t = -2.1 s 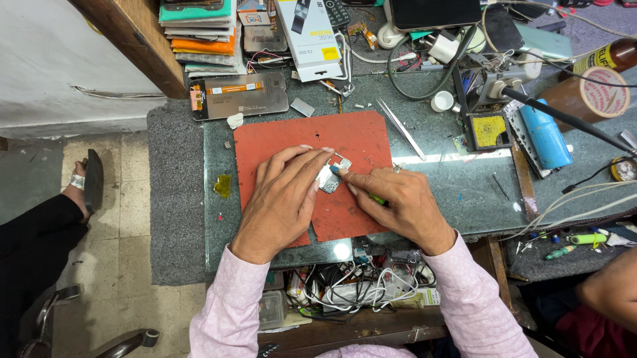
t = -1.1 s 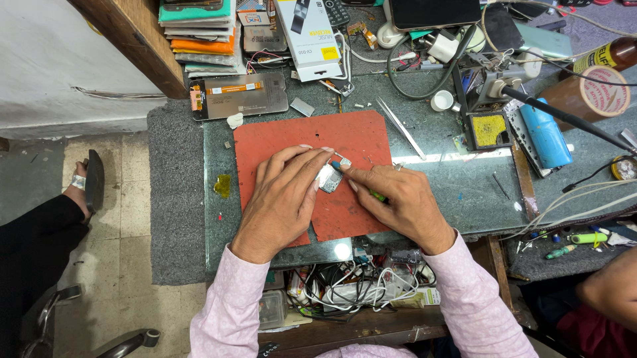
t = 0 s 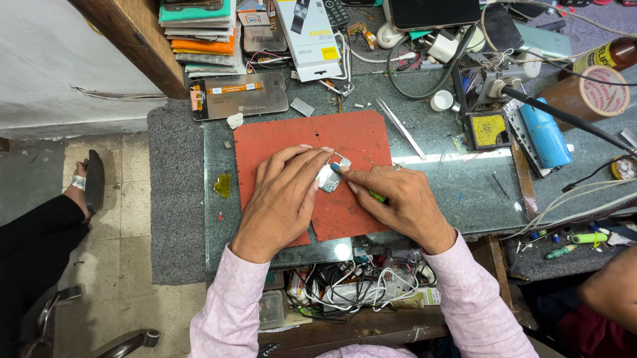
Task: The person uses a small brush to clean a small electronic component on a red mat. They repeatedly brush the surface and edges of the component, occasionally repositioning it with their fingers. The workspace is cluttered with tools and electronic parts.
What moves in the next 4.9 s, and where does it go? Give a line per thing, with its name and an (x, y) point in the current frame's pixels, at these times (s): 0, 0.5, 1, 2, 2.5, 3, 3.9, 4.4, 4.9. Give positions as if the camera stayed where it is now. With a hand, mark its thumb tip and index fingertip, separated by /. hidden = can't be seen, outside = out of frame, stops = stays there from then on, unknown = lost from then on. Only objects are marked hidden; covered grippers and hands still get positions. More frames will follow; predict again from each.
small blue and green brush: (367, 190) (368, 188) (367, 188) (376, 178) (379, 175) (370, 182) stops
left hand: (315, 186)/(328, 150) (314, 187)/(327, 151) (314, 186)/(327, 150) (318, 189)/(333, 152) (320, 192)/(331, 150) (328, 192)/(325, 147) (322, 190)/(328, 148) stops
right hand: (355, 189)/(344, 170) (356, 188)/(345, 168) (358, 189)/(345, 168) (365, 175)/(358, 150) (368, 173)/(362, 147) (357, 184)/(349, 161) (360, 184)/(351, 164) stops

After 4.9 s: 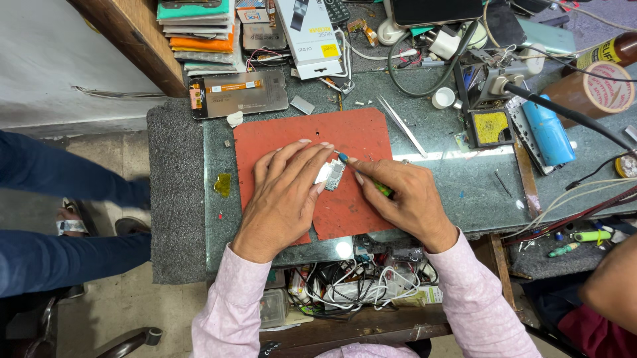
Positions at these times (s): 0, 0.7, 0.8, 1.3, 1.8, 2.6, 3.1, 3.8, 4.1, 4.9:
small phone circuit board: (332, 173) (332, 173) (331, 173) (331, 173) (332, 173) (333, 180) (330, 188) (335, 200) stops
left hand: (321, 188)/(328, 147) (319, 188)/(328, 147) (319, 188)/(328, 147) (319, 187)/(327, 147) (319, 188)/(328, 148) (318, 195)/(331, 154) (317, 194)/(336, 157) (325, 196)/(338, 162) stops
right hand: (362, 182)/(354, 164) (361, 181)/(353, 159) (360, 183)/(351, 164) (362, 182)/(352, 162) (359, 185)/(351, 168) (359, 191)/(351, 176) (363, 190)/(360, 178) (367, 194)/(366, 181) (372, 187)/(370, 180) (373, 186)/(368, 179)

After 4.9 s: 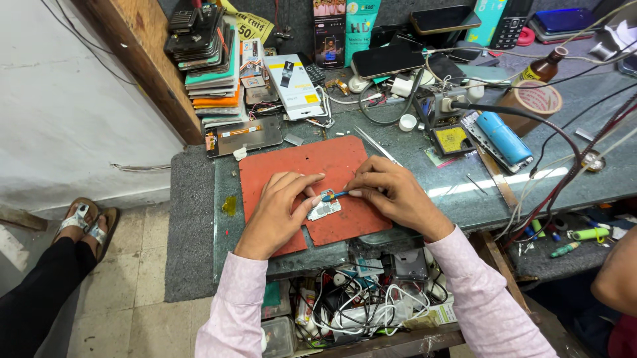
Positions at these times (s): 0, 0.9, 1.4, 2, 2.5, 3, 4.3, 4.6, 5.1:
small blue and green brush: (356, 191) (344, 199) (347, 201) (357, 198) (367, 186) (372, 171) (380, 166) (382, 160) (382, 157)
small phone circuit board: (323, 205) (319, 206) (320, 205) (321, 207) (322, 206) (320, 205) (313, 198) (322, 182) (326, 176)
left hand: (318, 202)/(320, 177) (314, 200)/(319, 180) (312, 200)/(317, 181) (317, 201)/(319, 183) (319, 201)/(320, 184) (329, 219)/(327, 182) (315, 201)/(317, 175) (324, 178)/(323, 167) (324, 168)/(325, 158)
right hand: (355, 194)/(350, 188) (345, 205)/(340, 200) (349, 205)/(342, 201) (357, 201)/(351, 197) (369, 189)/(363, 183) (367, 175)/(367, 166) (380, 170)/(378, 153) (387, 167)/(378, 151) (390, 163)/(381, 152)

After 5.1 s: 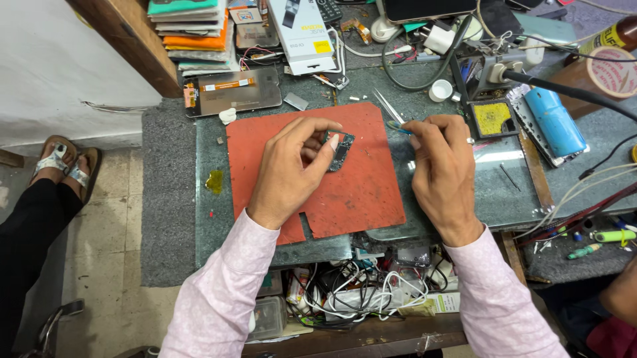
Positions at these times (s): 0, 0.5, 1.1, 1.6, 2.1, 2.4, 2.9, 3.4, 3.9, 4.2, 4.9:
small blue and green brush: (410, 131) (387, 150) (384, 154) (384, 154) (385, 155) (382, 159) (382, 162) (378, 170) (377, 170) (376, 170) (378, 165)
small phone circuit board: (336, 151) (334, 159) (341, 162) stops
left hand: (334, 141)/(336, 127) (332, 146)/(336, 135) (335, 159)/(346, 130) (335, 160)/(346, 136) (334, 163)/(348, 136) (334, 163)/(348, 139) stops
right hand: (419, 140)/(410, 125) (393, 157)/(373, 139) (375, 163)/(366, 137) (383, 158)/(373, 146) (383, 158)/(375, 147) (382, 163)/(375, 154) (384, 167)/(373, 159) (384, 170)/(372, 164) (376, 173)/(369, 167) (374, 174)/(369, 168) (378, 168)/(374, 163)

